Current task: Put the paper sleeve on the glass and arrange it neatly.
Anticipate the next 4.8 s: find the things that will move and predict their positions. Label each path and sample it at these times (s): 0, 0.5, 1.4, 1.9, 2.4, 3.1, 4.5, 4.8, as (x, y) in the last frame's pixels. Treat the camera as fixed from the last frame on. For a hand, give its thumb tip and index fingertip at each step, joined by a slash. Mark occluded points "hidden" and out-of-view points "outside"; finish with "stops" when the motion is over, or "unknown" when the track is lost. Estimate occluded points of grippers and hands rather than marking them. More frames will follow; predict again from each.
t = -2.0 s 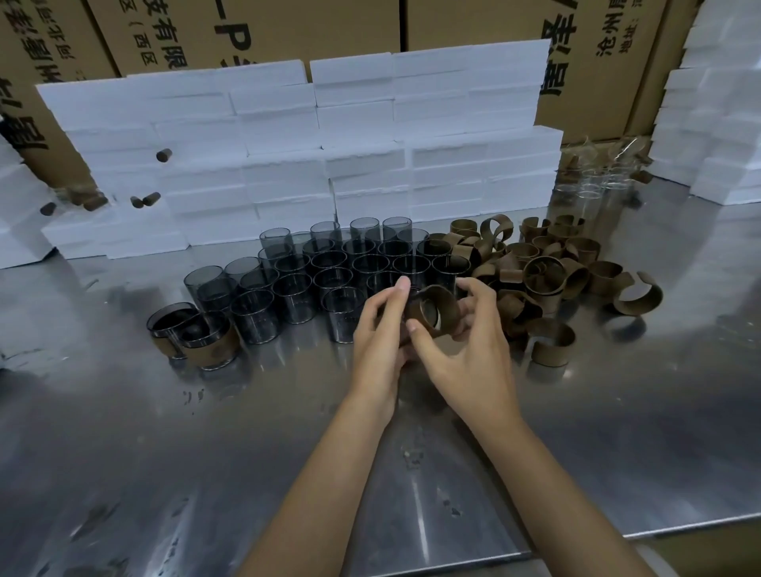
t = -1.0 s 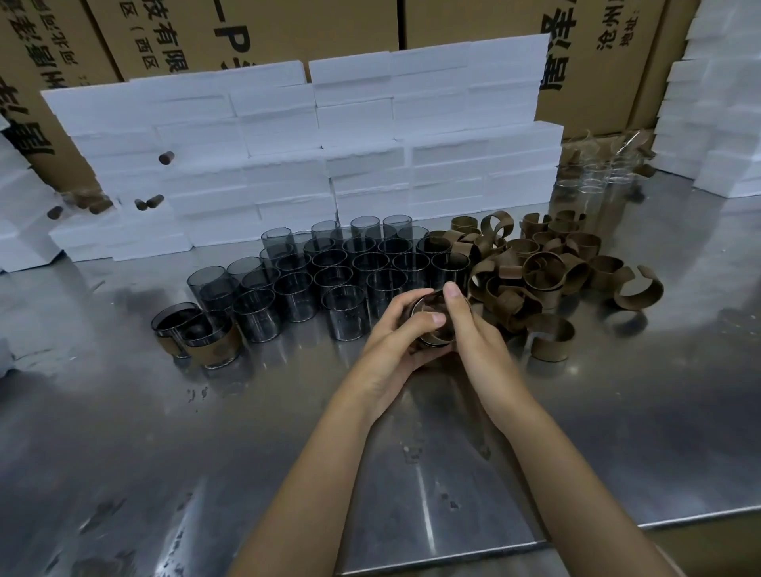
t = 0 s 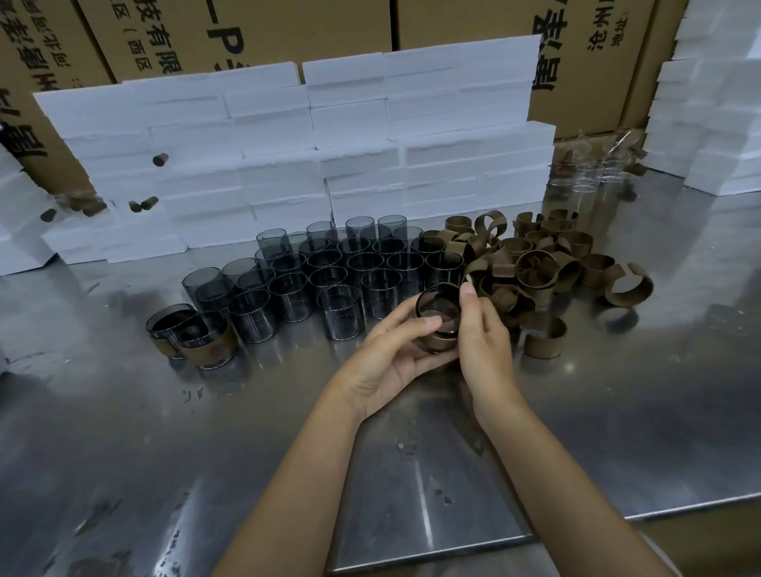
smoky glass cup: (439, 315) (441, 315) (434, 362) (461, 341) (418, 293) (294, 308) (213, 338) (213, 338)
brown paper sleeve: (439, 324) (441, 319) (435, 347) (463, 331) (418, 292) (294, 312) (216, 348) (216, 348)
smoky glass cup: (252, 316) (252, 316) (252, 316) (252, 316) (252, 316) hidden (397, 269) (454, 305)
left hand: (437, 322)/(445, 301) (435, 318)/(432, 292) (419, 295)/(413, 336) (457, 298)/(457, 324) (397, 292)/(426, 290) (332, 307)/(284, 289) (384, 258)/(390, 267) (448, 271)/(451, 291)
right hand: (466, 286)/(443, 310) (483, 283)/(442, 298) (422, 296)/(428, 314) (492, 282)/(482, 315) (411, 301)/(415, 289) (394, 337)/(423, 294) (458, 283)/(423, 301) (457, 281)/(427, 289)

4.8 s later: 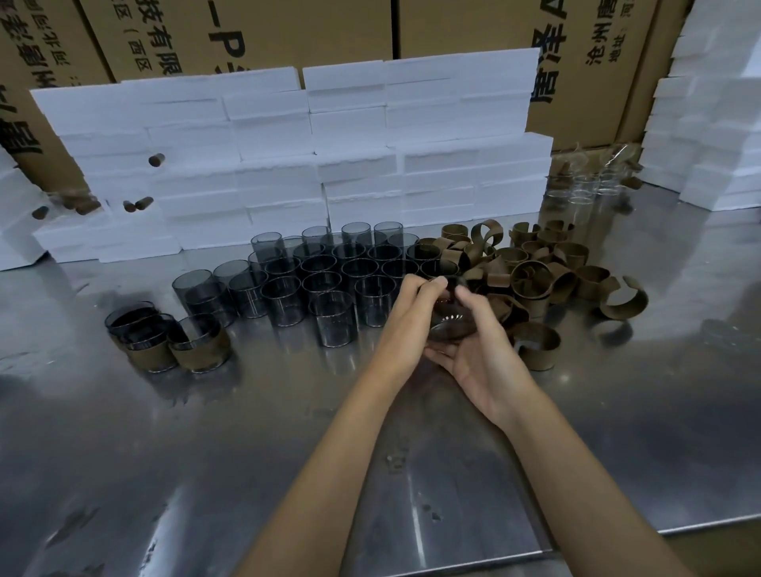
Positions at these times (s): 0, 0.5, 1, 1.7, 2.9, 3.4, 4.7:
smoky glass cup: (447, 314) (429, 305) (425, 308) (423, 310) (445, 302) (424, 310) (425, 318)
left hand: (442, 280)/(444, 300) (413, 285)/(422, 289) (420, 274)/(446, 295) (396, 280)/(411, 299) (421, 301)/(429, 282) (441, 301)/(424, 299) (404, 288)/(421, 294)
right hand: (451, 290)/(420, 297) (442, 279)/(418, 294) (438, 283)/(428, 303) (453, 291)/(426, 308) (473, 287)/(438, 301) (452, 293)/(430, 297) (422, 296)/(437, 309)

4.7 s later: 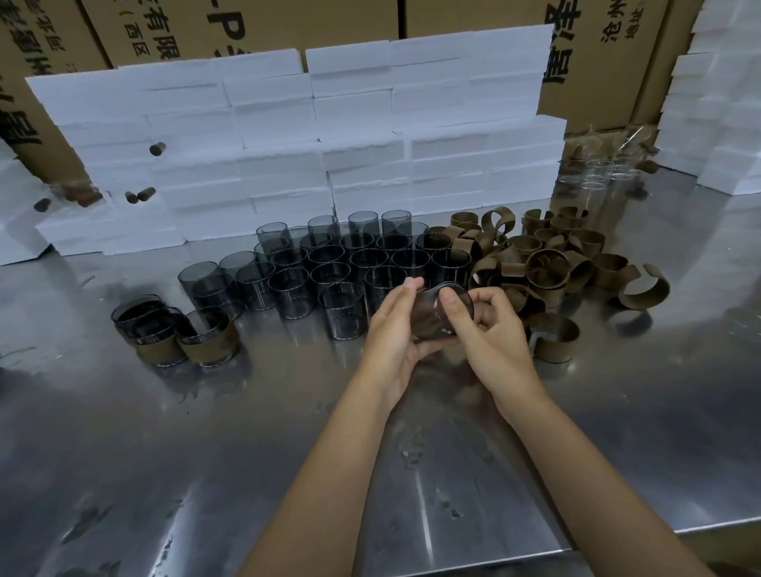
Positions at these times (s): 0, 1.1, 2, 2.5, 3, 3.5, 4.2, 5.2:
smoky glass cup: (440, 310) (431, 305) (439, 305) (456, 303) (466, 304) (474, 343) (479, 353) (271, 338)
brown paper sleeve: (505, 303) (476, 303) (468, 305) (455, 315) (462, 321) (474, 363) (478, 349) (271, 348)
left hand: (416, 279)/(433, 285) (433, 291)/(428, 280) (476, 299)/(450, 276) (459, 285)/(453, 282) (467, 289)/(454, 277) (448, 285)/(467, 312) (461, 286)/(469, 323) (295, 335)/(258, 338)
right hand: (437, 287)/(451, 300) (485, 316)/(499, 299) (475, 301)/(472, 278) (469, 274)/(434, 279) (489, 276)/(456, 285) (482, 287)/(476, 318) (481, 284)/(478, 310) (481, 287)/(456, 309)

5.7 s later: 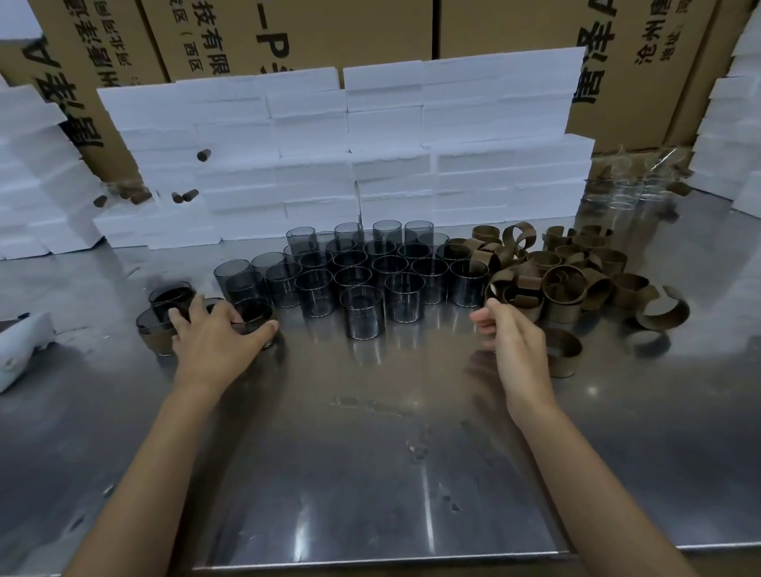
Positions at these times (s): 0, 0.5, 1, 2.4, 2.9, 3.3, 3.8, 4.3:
smoky glass cup: (253, 322) (235, 319) (217, 315) stops
brown paper sleeve: (256, 332) (241, 326) (226, 320) stops
smoky glass cup: (245, 290) (244, 293) (375, 262) (466, 317) (473, 323) (450, 314) (472, 308) (460, 310)
glass with brown sleeve: (158, 331) (125, 332) stops
left hand: (273, 324)/(241, 332) (252, 298)/(241, 283) (361, 245)/(364, 261) (452, 285)/(452, 299) (470, 278)/(497, 292) (423, 283)/(435, 305) (473, 290)/(488, 309) (446, 274)/(460, 299)
right hand: (493, 301)/(469, 322) (492, 300)/(467, 322) (479, 304)/(462, 328) (499, 294)/(477, 315) (485, 282)/(458, 287) (464, 296)/(445, 297) (494, 287)/(464, 297) (471, 291)/(468, 300)

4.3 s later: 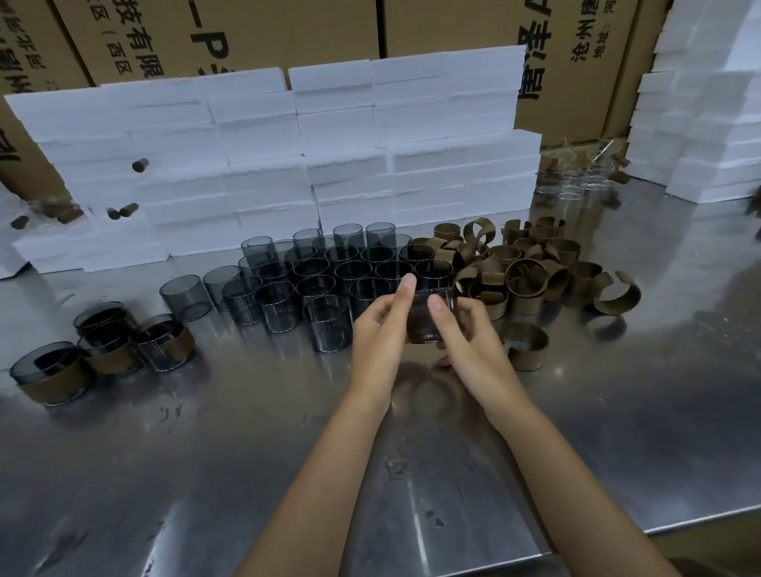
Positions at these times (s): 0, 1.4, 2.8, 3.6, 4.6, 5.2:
brown paper sleeve: (527, 346) (527, 346) (527, 346) (527, 346) hidden (471, 315)
left hand: (411, 278)/(427, 302) (418, 289)/(419, 303) (418, 291)/(418, 303) (422, 288)/(410, 297) (429, 294)/(430, 295) (421, 299)/(421, 292)
right hand: (437, 294)/(435, 302) (460, 293)/(430, 306) (461, 300)/(443, 294) (440, 307)/(418, 299) (477, 303)/(467, 297) (484, 314)/(474, 297)

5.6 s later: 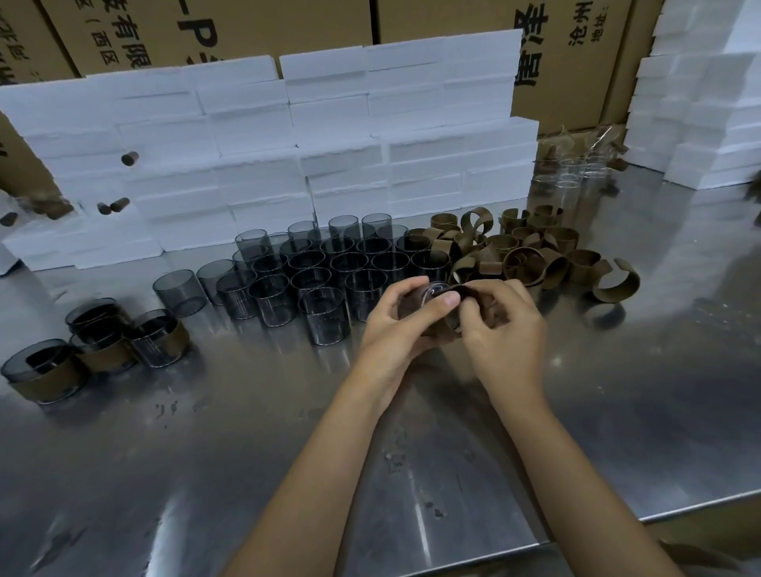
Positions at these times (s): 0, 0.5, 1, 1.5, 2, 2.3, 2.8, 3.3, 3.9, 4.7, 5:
smoky glass cup: (433, 309) (442, 320) (453, 324) (462, 314) (465, 319) (442, 348) (454, 365) (471, 346) (444, 305) (233, 341) (197, 336)
brown paper sleeve: (466, 309) (450, 320) (456, 327) (458, 316) (465, 324) (442, 360) (454, 347) (474, 331) (444, 305) (234, 352) (199, 346)
left hand: (465, 300)/(438, 281) (477, 323)/(461, 294) (475, 334)/(465, 294) (470, 340)/(464, 291) (457, 313)/(443, 283) (420, 288)/(434, 314) (418, 287)/(426, 337) (429, 282)/(458, 310) (420, 280)/(453, 273) (270, 329)/(218, 321) (224, 330)/(178, 309)
right hand: (473, 302)/(463, 292) (470, 272)/(433, 297) (489, 267)/(445, 294) (500, 266)/(460, 287) (472, 288)/(466, 293) (449, 308)/(443, 311) (445, 308)/(454, 317) (494, 282)/(494, 312) (497, 290)/(471, 287) (487, 301)/(466, 306) (486, 307)/(463, 305)

